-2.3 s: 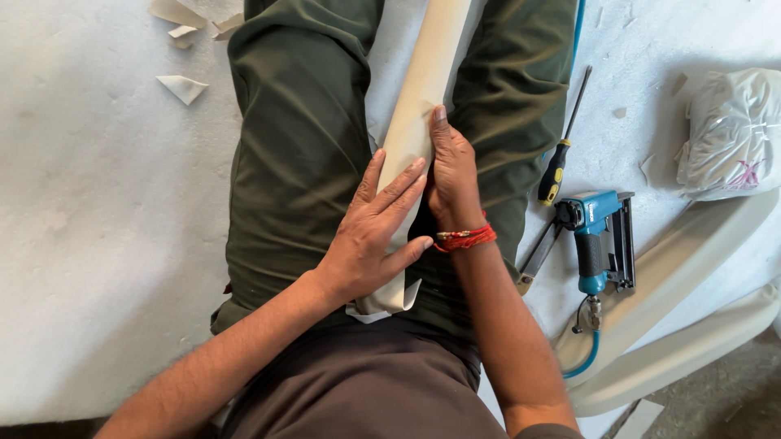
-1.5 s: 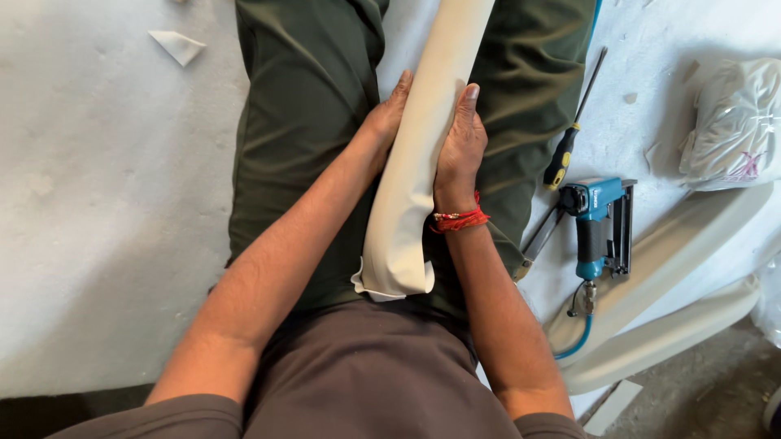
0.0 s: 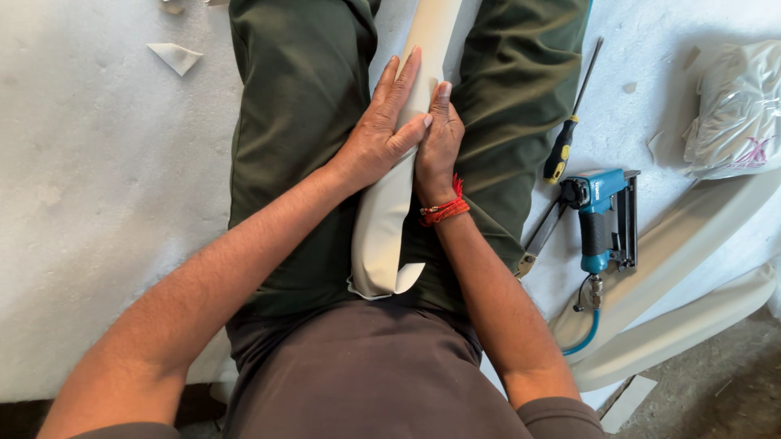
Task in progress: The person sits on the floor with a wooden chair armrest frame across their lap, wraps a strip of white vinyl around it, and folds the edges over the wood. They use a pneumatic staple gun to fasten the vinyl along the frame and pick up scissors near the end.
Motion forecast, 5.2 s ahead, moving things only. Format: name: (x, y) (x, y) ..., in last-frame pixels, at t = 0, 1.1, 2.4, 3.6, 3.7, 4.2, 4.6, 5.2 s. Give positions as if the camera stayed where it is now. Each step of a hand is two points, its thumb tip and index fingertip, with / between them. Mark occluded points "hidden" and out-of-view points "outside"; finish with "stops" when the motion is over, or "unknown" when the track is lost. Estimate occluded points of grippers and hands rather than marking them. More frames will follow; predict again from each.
wooden armrest wrapped in white vinyl: (411, 122) (407, 107) (410, 105) (406, 132) (399, 138) (398, 116) (399, 112) (511, 155)
left hand: (427, 122)/(413, 52) (412, 142)/(397, 82) outside (429, 74)/(404, 25) (433, 85)/(407, 30) (401, 125)/(376, 68) (394, 118)/(384, 60) (489, 170)/(510, 114)
right hand: (450, 86)/(413, 100) (443, 72)/(421, 96) (444, 81)/(418, 99) (443, 78)/(422, 97) (440, 76)/(422, 96) (426, 70)/(411, 95) (438, 65)/(418, 82) (566, 240)/(623, 219)

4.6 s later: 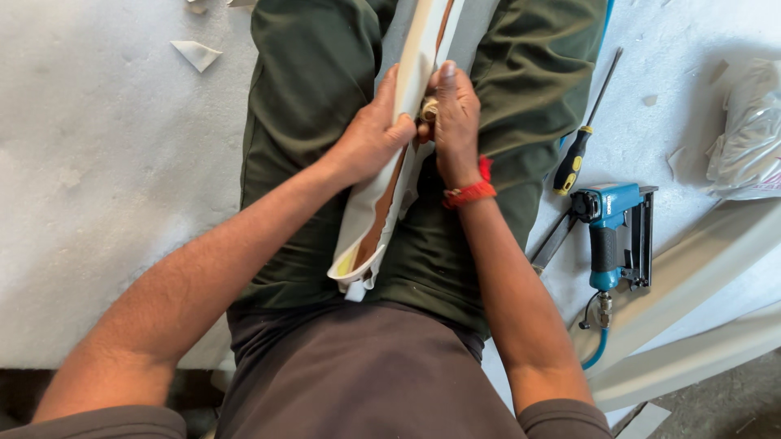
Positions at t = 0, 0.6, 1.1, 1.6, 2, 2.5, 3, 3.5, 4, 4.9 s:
wooden armrest wrapped in white vinyl: (409, 116) (517, 162) (531, 158) (531, 162) (531, 161) (532, 160) (531, 161) (530, 160) (532, 156) (425, 118)
blue pneumatic staple gun: (613, 230) (615, 229) (691, 252) (563, 269) (553, 275) (579, 273) (581, 254) (614, 248) (666, 275) (601, 217)
left hand: (404, 121)/(397, 64) (493, 176)/(520, 122) (491, 188)/(524, 123) (502, 195)/(532, 124) (502, 195)/(527, 128) (493, 192)/(533, 126) (483, 192)/(537, 127) (480, 195)/(534, 129) (485, 191)/(531, 123) (392, 151)/(401, 123)
right hand: (448, 70)/(429, 86) (578, 254)/(638, 236) (641, 259)/(652, 254) (530, 291)/(537, 281) (540, 296)/(538, 262) (556, 294)/(568, 270) (555, 281)/(557, 261) (584, 277)/(583, 258) (621, 289)/(622, 274) (464, 212)/(479, 179)

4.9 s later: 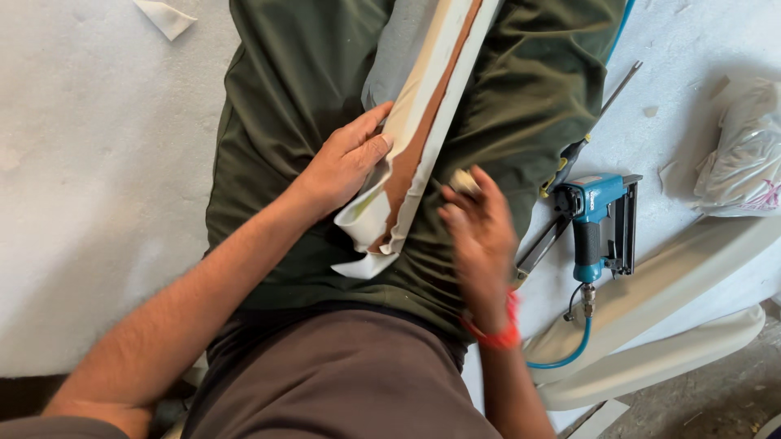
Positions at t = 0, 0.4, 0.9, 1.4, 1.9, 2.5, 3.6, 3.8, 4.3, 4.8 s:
wooden armrest wrapped in white vinyl: (430, 104) (439, 132) (443, 152) (443, 170) (453, 175) (449, 153) (414, 110) (408, 108) (397, 116) (400, 103)
left hand: (391, 137)/(402, 106) (397, 195)/(401, 157) (398, 207)/(404, 161) (439, 297)/(435, 208) (429, 245)/(423, 177) (412, 169)/(421, 127) (394, 209)/(388, 140) (388, 203)/(373, 125) (381, 204)/(371, 129) (387, 205)/(367, 128)
right hand: (463, 210)/(481, 175) (422, 203)/(422, 166) (448, 233)/(446, 210) (460, 220)/(453, 226) (487, 207)/(448, 194) (462, 209)/(428, 208) (399, 208)/(405, 187) (413, 194)/(374, 188) (385, 219)/(376, 218) (396, 199)/(380, 203)

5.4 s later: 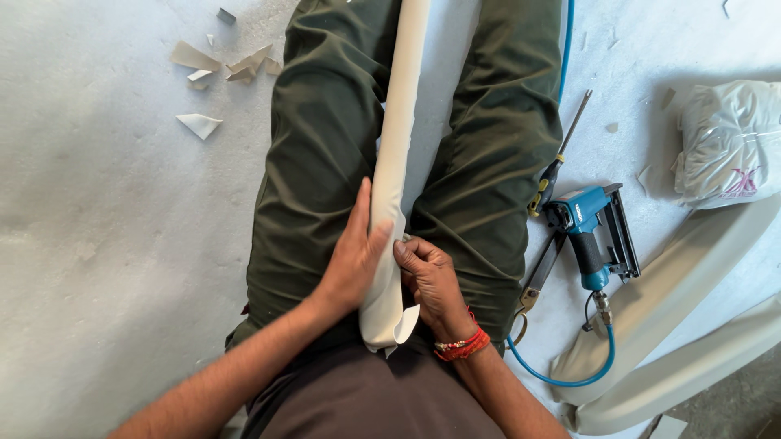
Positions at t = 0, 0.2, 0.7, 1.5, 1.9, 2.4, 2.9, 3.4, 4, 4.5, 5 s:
wooden armrest wrapped in white vinyl: (393, 159) (393, 154) (392, 162) (393, 170) (400, 144) (386, 175) (384, 167) (441, 161) (424, 158) (427, 156) (418, 161)
blue pneumatic staple gun: (591, 232) (591, 232) (591, 232) (591, 232) (591, 232) (591, 232) (591, 232) (592, 226) (584, 284) (472, 260) (526, 248)
left hand: (385, 223)/(366, 181) (381, 145)/(378, 132) (411, 208)/(373, 140) (414, 218)/(366, 154) (409, 70)/(415, 70) (388, 242)/(362, 189) (378, 244)/(358, 185) (414, 246)/(414, 189) (403, 238)/(392, 176) (403, 243)/(392, 176) (392, 241)/(384, 175)
right hand: (399, 244)/(396, 255) (397, 242)/(398, 254) (394, 249)/(393, 251) (399, 251)/(398, 251) (403, 244)/(403, 253) (393, 249)/(393, 258) (395, 254)/(390, 254) (562, 262)/(618, 230) (534, 304)/(539, 289) (482, 295)/(483, 280) (516, 294)/(517, 272)

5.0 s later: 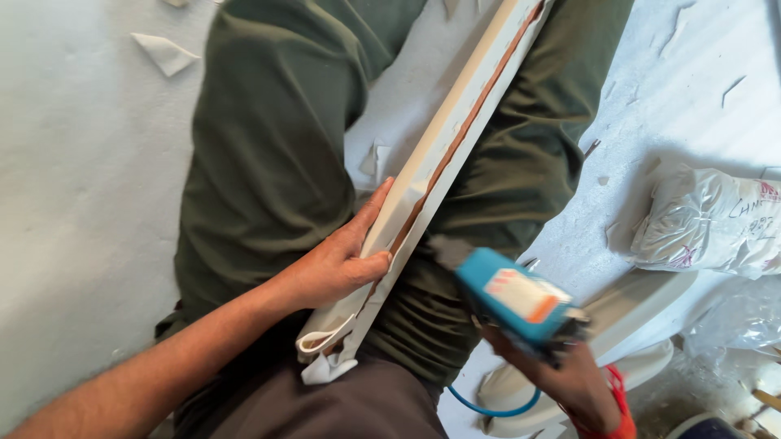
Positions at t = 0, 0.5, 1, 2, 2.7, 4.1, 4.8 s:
wooden armrest wrapped in white vinyl: (430, 177) (431, 160) (423, 167) (423, 165) (422, 173) (436, 165) (431, 168)
blue pneumatic staple gun: (515, 296) (537, 258) (537, 276) (537, 276) (537, 276) (483, 211) (480, 207)
left hand: (383, 260)/(386, 179) (372, 254)/(372, 166) (372, 254)/(379, 166) (384, 230)/(398, 149) (394, 199)/(392, 146) (400, 210)/(401, 150) (403, 216)/(399, 151)
right hand: (493, 338)/(497, 314) (516, 271)/(574, 254) (415, 209)/(408, 192) (405, 206)/(403, 214) (426, 221)/(412, 215) (466, 252)/(464, 224) (472, 245)/(468, 217)

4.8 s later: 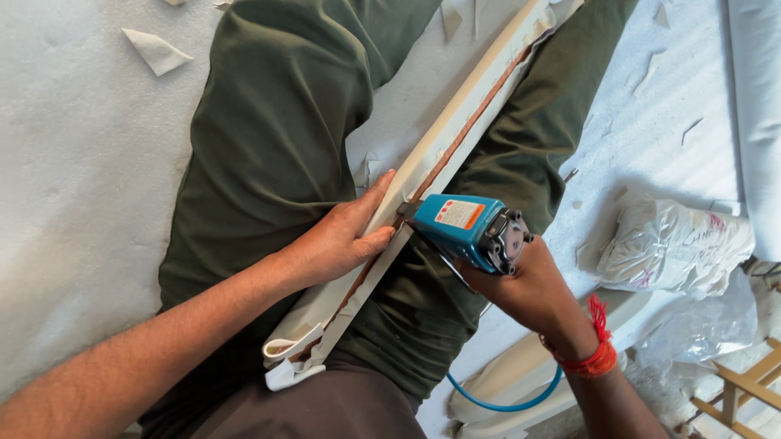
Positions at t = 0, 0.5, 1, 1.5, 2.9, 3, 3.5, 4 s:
wooden armrest wrapped in white vinyl: (421, 187) (420, 191) (416, 192) (410, 202) (385, 150) (330, 179) (310, 170) (261, 150)
blue pneumatic staple gun: (466, 228) (449, 257) (573, 291) (512, 301) (521, 322) stops
left hand: (391, 232)/(390, 167) (382, 243)/(386, 166) (380, 206)/(384, 179) (384, 200)/(399, 178) (306, 162)/(341, 139) (253, 153)/(301, 130) (120, 199)/(172, 181) (48, 136)/(63, 162)
right hand: (458, 266)/(455, 238) (442, 294)/(436, 274) (529, 313)/(537, 309) (489, 317)/(528, 304) (344, 208)/(342, 183) (281, 280)/(291, 233) (505, 272)/(513, 268) (501, 212)/(506, 205)

